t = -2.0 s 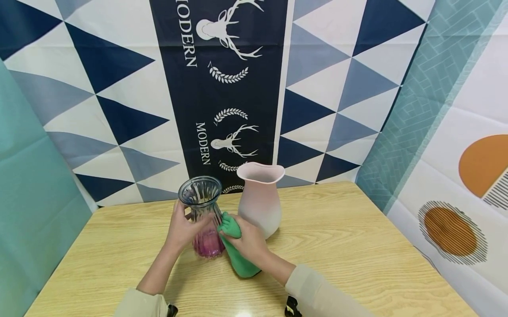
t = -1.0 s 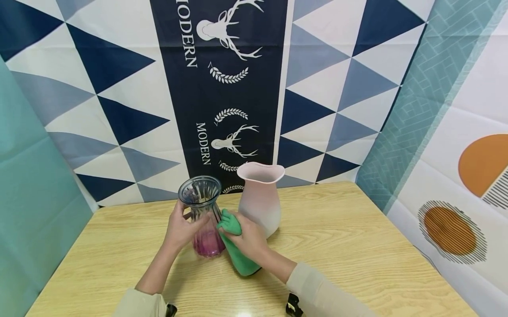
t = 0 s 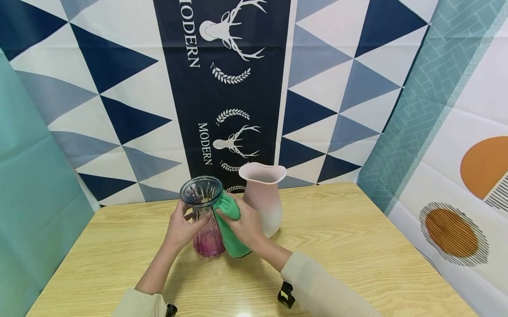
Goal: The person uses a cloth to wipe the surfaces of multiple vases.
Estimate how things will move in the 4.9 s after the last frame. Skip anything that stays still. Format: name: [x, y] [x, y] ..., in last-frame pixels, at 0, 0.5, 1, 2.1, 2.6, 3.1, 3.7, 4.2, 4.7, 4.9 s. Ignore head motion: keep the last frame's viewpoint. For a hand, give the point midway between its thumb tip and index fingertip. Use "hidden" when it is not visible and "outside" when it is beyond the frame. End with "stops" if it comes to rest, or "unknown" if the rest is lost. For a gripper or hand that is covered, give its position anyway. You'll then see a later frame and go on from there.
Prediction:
green cloth: [231, 225] [232, 230] [235, 238] [242, 254] [238, 245] [233, 228] [230, 226] [230, 229] [232, 235] [234, 239]
right hand: [229, 202] [229, 209] [230, 216] [234, 231] [233, 221] [231, 207] [228, 204] [227, 209] [229, 215] [229, 219]

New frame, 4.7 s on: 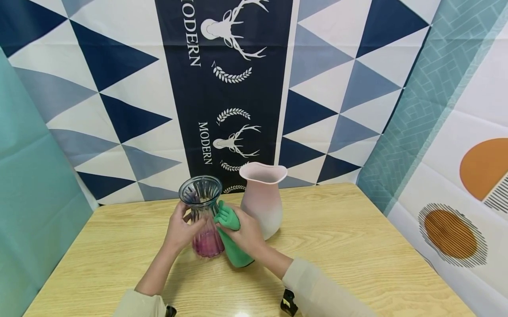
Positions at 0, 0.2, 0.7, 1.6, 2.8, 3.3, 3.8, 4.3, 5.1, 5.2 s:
green cloth: [232, 235] [234, 239] [238, 249] [249, 243] [306, 211] [301, 206] [289, 209] [287, 210] [290, 218] [290, 219]
left hand: [209, 205] [209, 204] [209, 205] [202, 209] [239, 215] [257, 192] [263, 188] stops
right hand: [229, 215] [230, 218] [232, 227] [245, 221] [312, 191] [307, 185] [292, 186] [289, 187] [290, 198] [290, 200]

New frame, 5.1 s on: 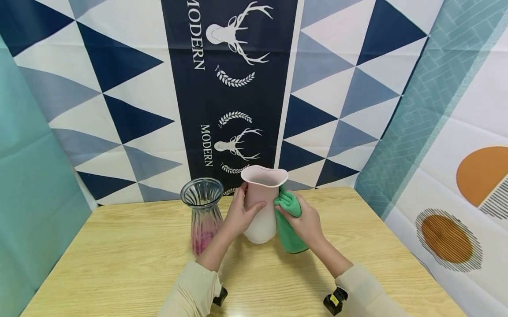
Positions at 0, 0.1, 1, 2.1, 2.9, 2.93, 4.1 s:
green cloth: [290, 221] [290, 222] [291, 234] [293, 226] [289, 212] [289, 212] [291, 221]
right hand: [290, 201] [291, 203] [293, 215] [298, 208] [292, 191] [292, 191] [292, 204]

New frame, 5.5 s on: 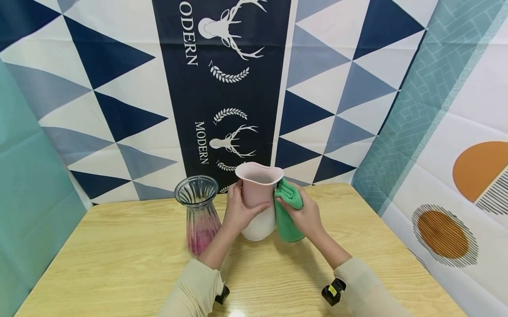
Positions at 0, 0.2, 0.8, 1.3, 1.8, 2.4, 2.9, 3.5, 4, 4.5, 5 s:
green cloth: [288, 210] [287, 208] [286, 213] [287, 217] [289, 229] [291, 230] [290, 216] [286, 212] [287, 218] [288, 225] [291, 232]
right hand: [291, 192] [290, 189] [288, 193] [288, 200] [290, 211] [292, 211] [292, 200] [288, 194] [287, 200] [288, 208] [289, 214]

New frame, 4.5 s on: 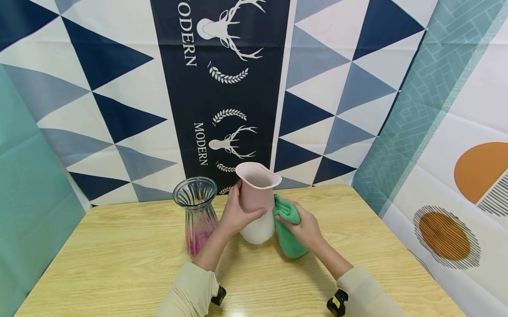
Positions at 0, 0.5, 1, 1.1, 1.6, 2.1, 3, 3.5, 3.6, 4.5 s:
green cloth: [288, 226] [291, 234] [290, 222] [290, 220] [285, 214] [284, 213] [287, 223] [288, 229] [288, 231] [290, 223]
right hand: [288, 209] [289, 216] [291, 204] [291, 201] [287, 194] [286, 194] [288, 206] [289, 212] [289, 214] [292, 207]

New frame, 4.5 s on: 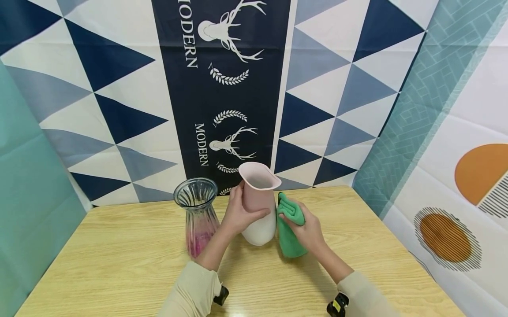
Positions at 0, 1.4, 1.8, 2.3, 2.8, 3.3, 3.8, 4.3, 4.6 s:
green cloth: [291, 225] [285, 216] [286, 221] [288, 229] [290, 236] [290, 234] [287, 215] [286, 208] [286, 209]
right hand: [293, 208] [286, 197] [287, 203] [289, 213] [289, 218] [290, 215] [290, 195] [288, 191] [287, 192]

